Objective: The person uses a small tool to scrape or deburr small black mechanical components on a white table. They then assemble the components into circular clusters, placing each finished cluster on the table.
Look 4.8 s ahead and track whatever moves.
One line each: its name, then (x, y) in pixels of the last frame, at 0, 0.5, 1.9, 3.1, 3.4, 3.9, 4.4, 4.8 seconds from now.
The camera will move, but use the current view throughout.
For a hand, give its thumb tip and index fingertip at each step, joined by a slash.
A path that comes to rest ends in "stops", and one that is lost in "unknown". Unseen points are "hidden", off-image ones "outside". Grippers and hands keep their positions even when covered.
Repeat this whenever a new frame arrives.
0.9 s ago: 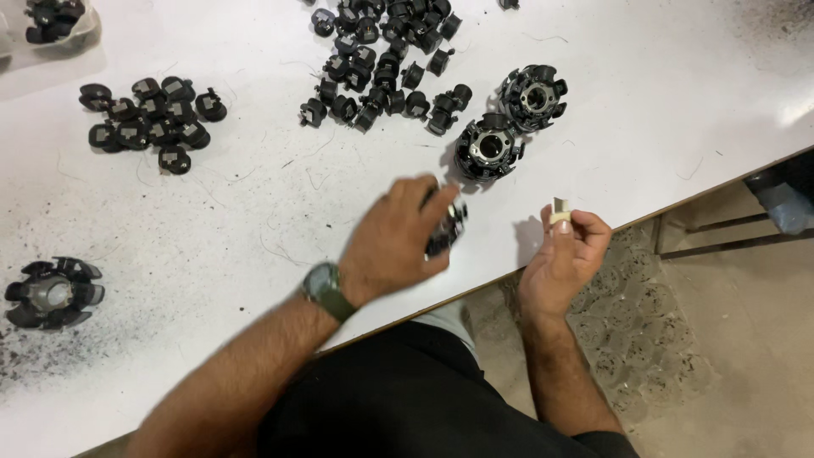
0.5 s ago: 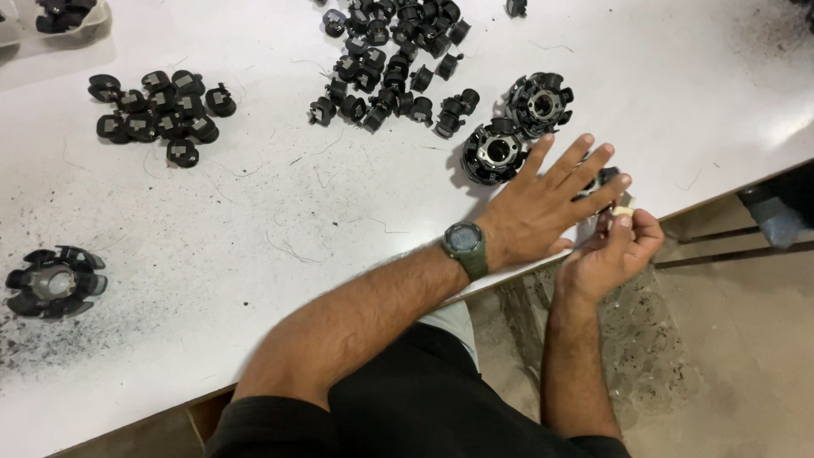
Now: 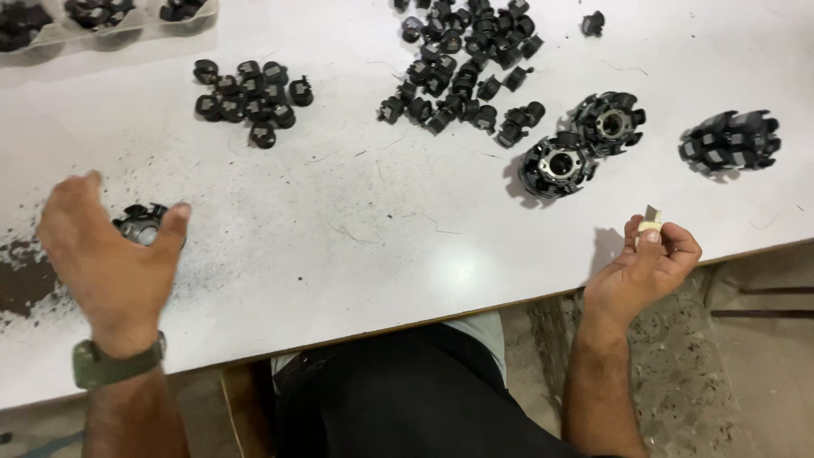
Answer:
small scraper blade with taped handle: (650, 221) (510, 243) (432, 315) (427, 314) (431, 311) (437, 305) (422, 308) (422, 309)
black ring-shaped stator core: (147, 229) (325, 282) (228, 209) stops
left hand: (207, 207)/(126, 175) (318, 312)/(292, 222) (397, 303)/(391, 295) (400, 301)/(395, 299) (398, 300)/(392, 294) (386, 294)/(386, 279) (392, 293)/(391, 284) (390, 296)/(387, 288)
right hand: (654, 233)/(670, 229) (522, 252)/(530, 240) (419, 313)/(426, 302) (418, 313)/(421, 302) (415, 310)/(417, 301) (423, 300)/(428, 292) (416, 311)/(420, 302) (416, 310)/(418, 300)

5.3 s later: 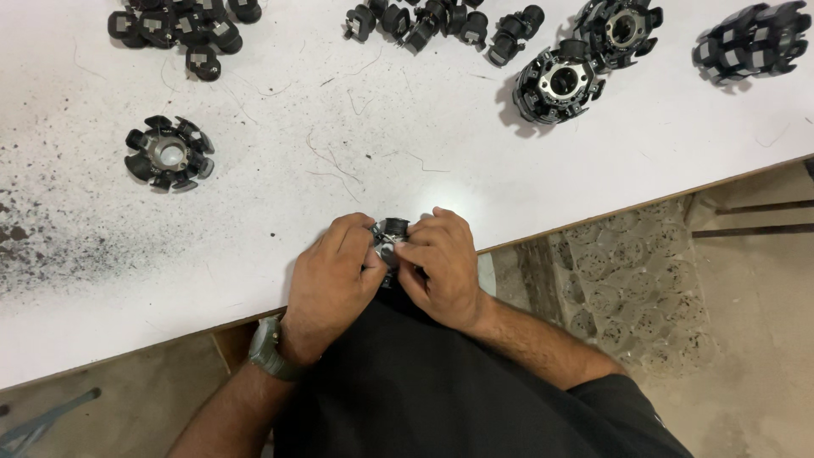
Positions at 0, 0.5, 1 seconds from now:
small scraper blade with taped handle: (439, 215) (470, 172) (434, 202)
black ring-shaped stator core: (169, 154) (169, 154) (319, 219)
black ring-shaped stator core: (388, 248) (473, 117) (472, 88)
left hand: (371, 248)/(367, 237) (231, 163)/(109, 114) (344, 244)/(314, 142)
right hand: (400, 257)/(401, 249) (469, 179)/(476, 167) (433, 211)/(440, 200)

